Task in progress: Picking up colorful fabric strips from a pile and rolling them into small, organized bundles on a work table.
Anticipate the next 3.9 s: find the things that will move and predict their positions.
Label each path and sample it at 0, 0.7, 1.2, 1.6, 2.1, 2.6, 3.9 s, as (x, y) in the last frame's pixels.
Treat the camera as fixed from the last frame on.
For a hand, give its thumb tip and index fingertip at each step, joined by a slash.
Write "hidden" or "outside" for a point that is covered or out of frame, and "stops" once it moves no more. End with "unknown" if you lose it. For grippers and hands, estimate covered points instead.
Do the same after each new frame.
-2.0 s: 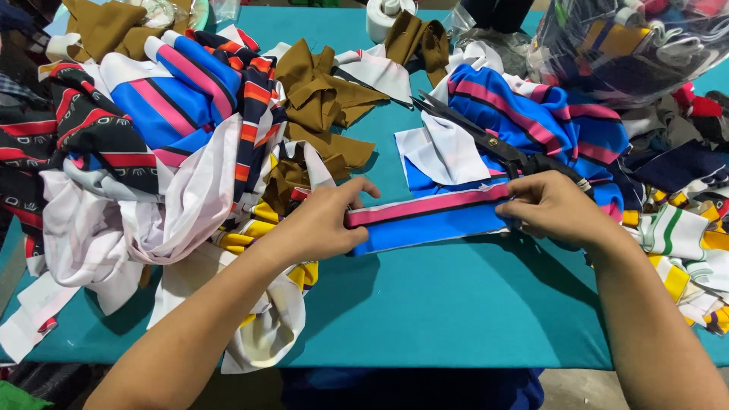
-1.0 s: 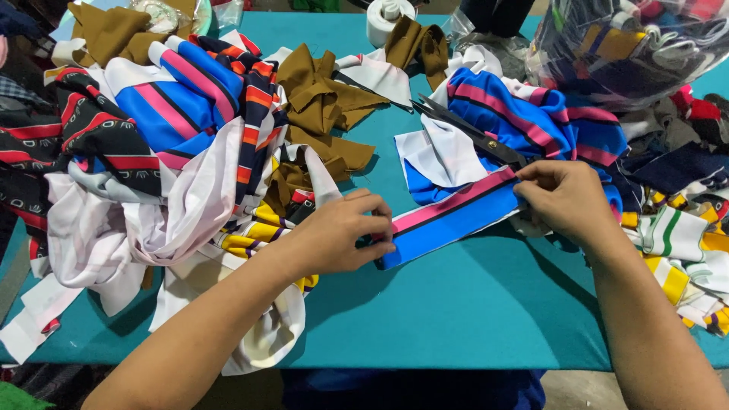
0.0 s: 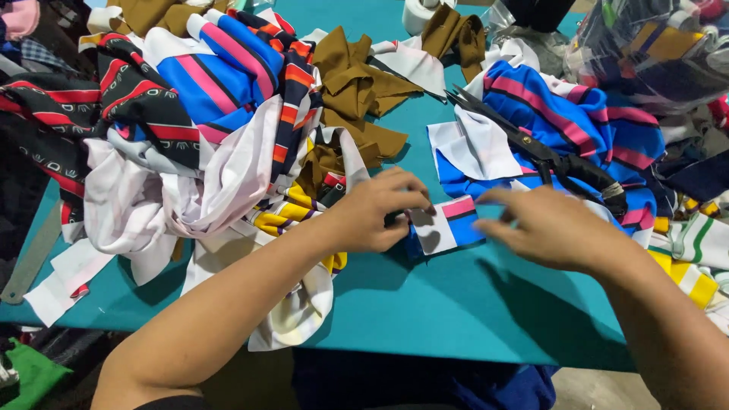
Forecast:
blue fabric strip with pink stripe: (447, 225) (452, 227) (448, 227) (446, 231) (460, 213) (464, 208) (475, 204)
left hand: (408, 216)/(424, 216) (414, 231)/(423, 234) (428, 232)/(417, 233) (433, 226)/(431, 224) (467, 209)/(465, 208) (468, 196)/(465, 186) (467, 180)/(460, 202)
right hand: (483, 224)/(478, 207) (481, 199)/(470, 190) (467, 203)/(473, 198) (463, 213)/(461, 211) (483, 191)/(480, 190) (476, 191)/(471, 185) (474, 196)/(458, 189)

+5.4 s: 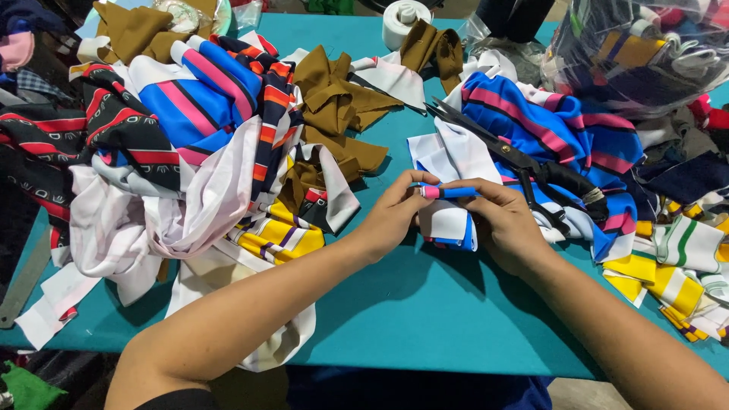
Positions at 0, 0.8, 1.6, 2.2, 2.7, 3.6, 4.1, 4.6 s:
blue fabric strip with pink stripe: (448, 212) (445, 207) (457, 205) (463, 202) (464, 202) (449, 201) stops
left hand: (422, 196)/(435, 186) (427, 202)/(446, 186) (440, 207)/(445, 208) (439, 202)/(451, 187) (449, 218)/(453, 210) (434, 196)/(440, 182) (426, 196)/(437, 178) (435, 195)/(443, 183)
right hand: (465, 201)/(445, 185) (458, 205)/(448, 189) (456, 191)/(458, 186) (463, 189)/(460, 185) (467, 185)/(461, 186) (457, 200)/(439, 175) (458, 204)/(434, 184) (465, 198)/(442, 180)

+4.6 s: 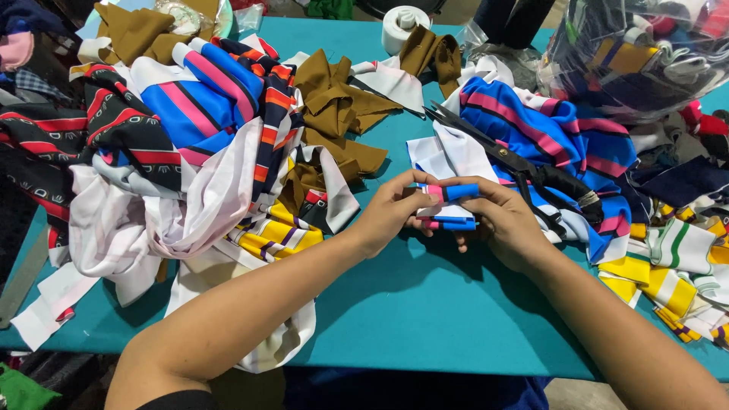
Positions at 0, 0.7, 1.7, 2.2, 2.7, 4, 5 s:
blue fabric strip with pink stripe: (448, 204) (449, 205) (444, 204) (444, 203) (435, 197) (448, 217) (541, 173)
left hand: (435, 197)/(442, 185) (440, 201)/(445, 191) (439, 205)/(441, 186) (440, 202)/(443, 187) (433, 194)/(429, 180) (458, 234)/(469, 185) (565, 183)/(528, 166)
right hand: (464, 200)/(441, 182) (460, 197)/(450, 181) (458, 199)/(446, 185) (450, 204)/(445, 193) (455, 213)/(441, 187) (436, 215)/(427, 205) (543, 189)/(526, 190)

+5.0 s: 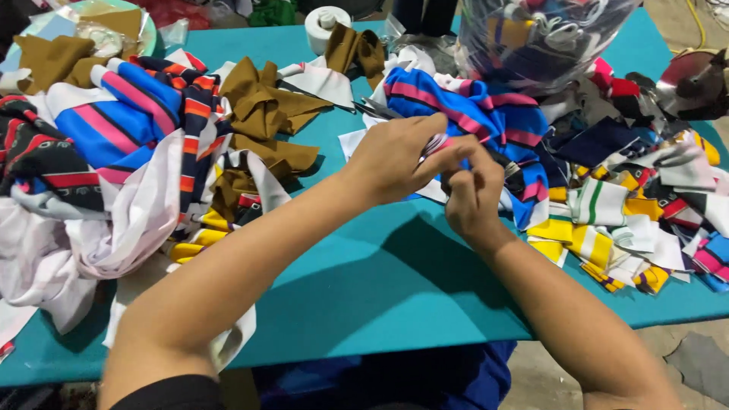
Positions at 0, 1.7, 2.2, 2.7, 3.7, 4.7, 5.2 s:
left hand: (461, 154)/(436, 143) (476, 141)/(481, 106) (472, 143)/(477, 112) (472, 140)/(475, 106) (510, 197)/(507, 167) (378, 174)/(395, 167) (378, 186)/(420, 162)

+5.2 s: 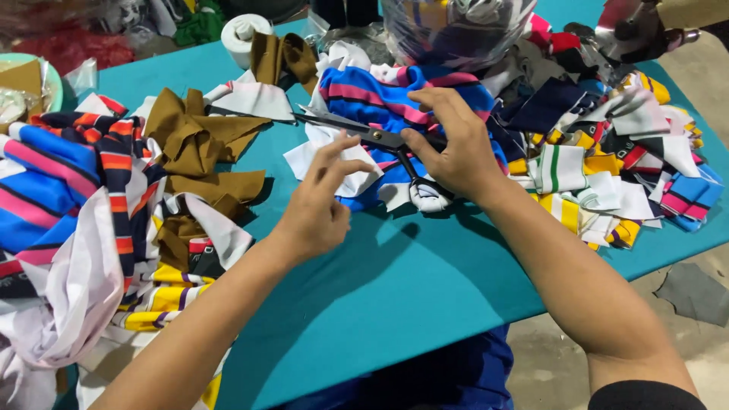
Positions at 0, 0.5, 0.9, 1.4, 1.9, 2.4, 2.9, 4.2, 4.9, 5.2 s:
large black scissors: (385, 139) (383, 136) (410, 113) (452, 74) (444, 78) (422, 110) (414, 124) stops
large blue cloth with pink stripes and white edge: (401, 118) (396, 121) (377, 129) (372, 129) (368, 148) (346, 190) (356, 194) (332, 183) (332, 179) (329, 189)
left hand: (336, 200)/(371, 168) (362, 195)/(365, 181) (299, 152)/(305, 149) (349, 195)/(366, 161) (356, 214)/(372, 179) (363, 282)/(357, 293) (336, 195)/(317, 163) (312, 153)/(291, 119) (294, 151)/(269, 126) (346, 179)/(343, 161)
right hand: (403, 126)/(409, 95) (393, 160)/(399, 130) (426, 129)/(432, 102) (458, 89)/(475, 66) (457, 92)/(465, 63) (441, 114)/(433, 94) (368, 185)/(362, 177) (366, 178)/(357, 140) (388, 137)/(385, 135) (363, 192)/(348, 150)

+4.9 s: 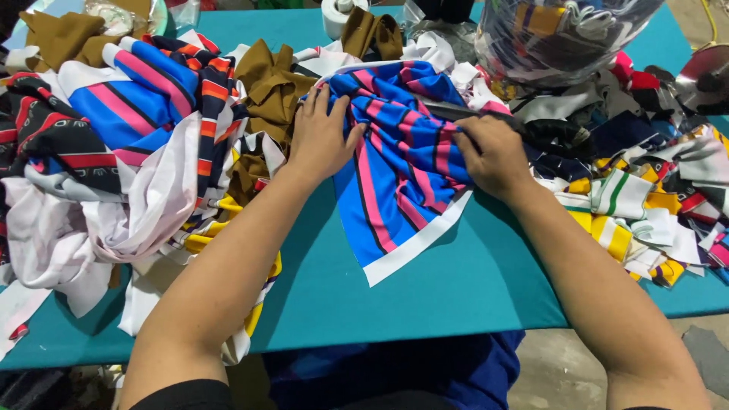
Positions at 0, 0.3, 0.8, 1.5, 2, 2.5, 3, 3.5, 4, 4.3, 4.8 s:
large black scissors: (496, 121) (496, 121) (496, 121) (496, 121) (496, 121) (473, 121) (531, 74) (517, 120) stops
large blue cloth with pink stripes and white edge: (399, 157) (403, 162) (400, 143) (401, 153) (409, 160) (411, 163) (425, 147) (421, 147) (407, 146) (400, 143) (408, 151)
left hand: (363, 126)/(345, 98) (408, 161)/(412, 144) (441, 281)/(460, 235) (286, 15)/outside (388, 102)/(374, 79) (378, 96)/(374, 70) (375, 77)/(363, 77) (394, 131)/(391, 118) (391, 179)/(372, 167) (397, 217)/(379, 219) (426, 102)/(443, 43)
right hand: (457, 132)/(453, 130) (423, 176)/(420, 134) (461, 163)/(436, 126) (459, 165)/(437, 128) (462, 179)/(454, 122) (475, 122)/(478, 104) (527, 97)/(543, 79) (506, 138)/(528, 95) (438, 142)/(435, 119) (480, 123)/(445, 107) (499, 127)/(491, 68)

